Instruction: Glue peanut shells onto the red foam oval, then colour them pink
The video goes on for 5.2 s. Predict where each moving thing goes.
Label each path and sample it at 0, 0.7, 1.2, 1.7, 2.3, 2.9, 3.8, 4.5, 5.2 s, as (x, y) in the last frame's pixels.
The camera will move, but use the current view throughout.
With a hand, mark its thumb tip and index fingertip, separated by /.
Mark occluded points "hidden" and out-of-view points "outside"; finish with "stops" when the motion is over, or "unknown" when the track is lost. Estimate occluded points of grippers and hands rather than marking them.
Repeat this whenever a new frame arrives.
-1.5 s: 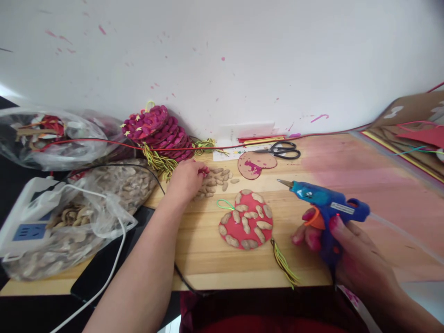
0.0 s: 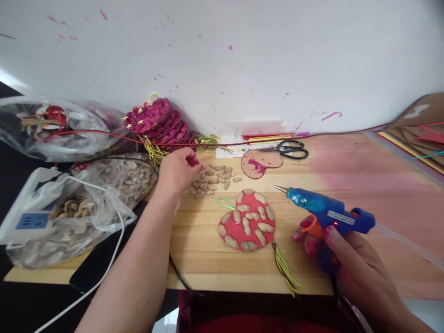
blue hot glue gun: (329, 213) (325, 211) (323, 208) (329, 206) (332, 205) (326, 201) stops
left hand: (200, 166)/(198, 164) (203, 160)/(202, 165) (205, 165)/(204, 168) (200, 163)/(201, 168) (206, 162)/(204, 169) (208, 164)/(205, 169) (224, 184)/(222, 186) (224, 186)/(221, 189) (246, 199)/(242, 202)
right hand: (323, 226)/(306, 231) (321, 226)/(309, 244) (318, 222)/(310, 243) (323, 221)/(314, 241) (326, 217)/(317, 230) (323, 213)/(315, 229) (323, 211)/(310, 221) stops

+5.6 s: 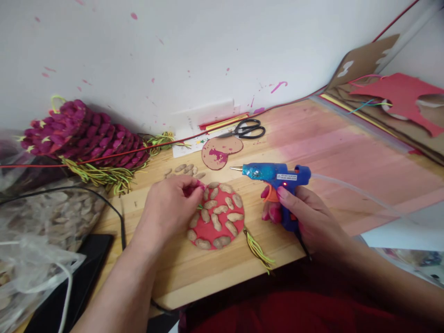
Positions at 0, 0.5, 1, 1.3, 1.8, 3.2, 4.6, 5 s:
left hand: (201, 189)/(202, 192) (209, 193)/(209, 195) (210, 194)/(212, 197) (185, 183)/(185, 186) (183, 187)/(185, 190) (210, 195)/(210, 194) (143, 167)/(150, 179) (151, 180)/(155, 185)

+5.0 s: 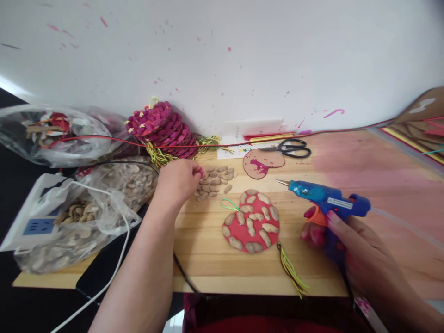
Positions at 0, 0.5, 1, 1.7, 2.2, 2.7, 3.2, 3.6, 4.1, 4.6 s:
peanut shell: hidden (216, 177) (250, 197) (251, 198) (253, 198) (252, 198) (251, 198) (253, 197) (247, 195) (253, 199)
left hand: (201, 173)/(200, 178) (215, 178)/(214, 181) (248, 195)/(247, 198) (247, 197)/(247, 199) (247, 198)/(248, 199) (247, 194)/(252, 198) (248, 195)/(252, 198) (250, 195)/(254, 200) (245, 187)/(247, 194) (249, 195)/(255, 199)
right hand: (326, 214)/(320, 229) (327, 211)/(316, 223) (329, 212)/(316, 222) (328, 212)/(316, 223) (328, 212)/(316, 222) (327, 212)/(314, 220) (328, 212)/(315, 221) (327, 212)/(316, 223) stops

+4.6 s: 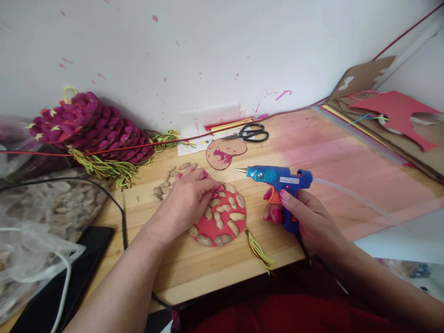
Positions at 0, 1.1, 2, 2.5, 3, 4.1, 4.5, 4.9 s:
blue hot glue gun: (282, 179) (280, 178) (281, 178) (283, 180) (272, 181) stops
red foam oval with peanut shells and tassel: (220, 216) (220, 216) (220, 216) (221, 216) (226, 222) stops
peanut shell: (217, 191) (210, 187) (215, 205) hidden hidden (213, 192) (211, 189) (206, 191)
left hand: (213, 189)/(219, 191) (206, 183)/(211, 184) (212, 201)/(214, 201) (212, 213)/(213, 210) (217, 214)/(217, 214) (209, 192)/(212, 195) (207, 187)/(206, 198) (203, 189)/(204, 195)
right hand: (281, 191)/(274, 204) (280, 191)/(272, 201) (281, 190)/(272, 200) (284, 192)/(277, 207) (271, 194)/(264, 206) (270, 195)/(266, 209) stops

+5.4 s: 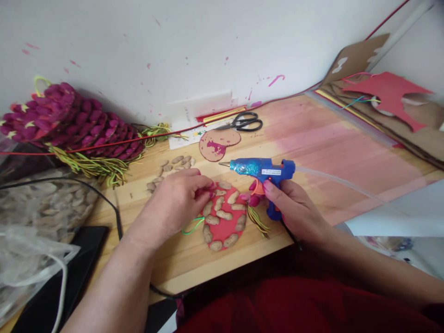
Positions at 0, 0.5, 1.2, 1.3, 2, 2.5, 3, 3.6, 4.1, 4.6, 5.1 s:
blue hot glue gun: (264, 170) (263, 171) (263, 170) (264, 171) (263, 171) (263, 171) (264, 170) (283, 174) (278, 178) stops
peanut shell: (213, 190) (219, 191) (203, 178) (193, 168) (206, 183) (222, 190) (223, 190) (203, 163) (202, 166) stops
left hand: (209, 191)/(213, 194) (214, 190)/(217, 193) (199, 177)/(201, 184) (189, 169)/(189, 181) (203, 181)/(205, 188) (218, 190)/(217, 196) (220, 191)/(221, 197) (201, 171)/(201, 165) (198, 174)/(198, 168) stops
right hand: (263, 182)/(259, 195) (262, 181)/(262, 197) (263, 182)/(258, 195) (263, 182)/(257, 195) (262, 182)/(254, 194) (262, 182)/(259, 197) (263, 182)/(260, 195) (279, 197)/(271, 221) (271, 200)/(271, 221) (270, 204)/(273, 230) (269, 203)/(273, 231)

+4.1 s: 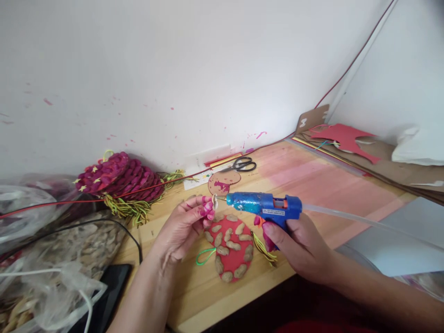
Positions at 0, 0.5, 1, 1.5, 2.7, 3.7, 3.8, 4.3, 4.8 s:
blue hot glue gun: (266, 206) (265, 209) (266, 208) (267, 205) (266, 214) (265, 217) (266, 217) (264, 217) (268, 199)
peanut shell: (215, 202) (215, 203) (215, 203) (215, 204) (213, 200) (212, 200) (212, 200) (213, 200) (224, 216)
left hand: (214, 207)/(212, 203) (213, 206)/(210, 205) (213, 208)/(210, 203) (213, 207)/(212, 203) (211, 207)/(209, 202) (211, 206)/(207, 203) (212, 206)/(208, 203) (212, 206)/(209, 203) (225, 220)/(225, 212)
right hand: (264, 222)/(267, 239) (263, 225)/(269, 246) (263, 224)/(270, 247) (265, 220)/(270, 240) (265, 230)/(273, 249) (264, 234)/(274, 250) (265, 234)/(274, 249) (264, 233)/(270, 247) (267, 207)/(264, 219)

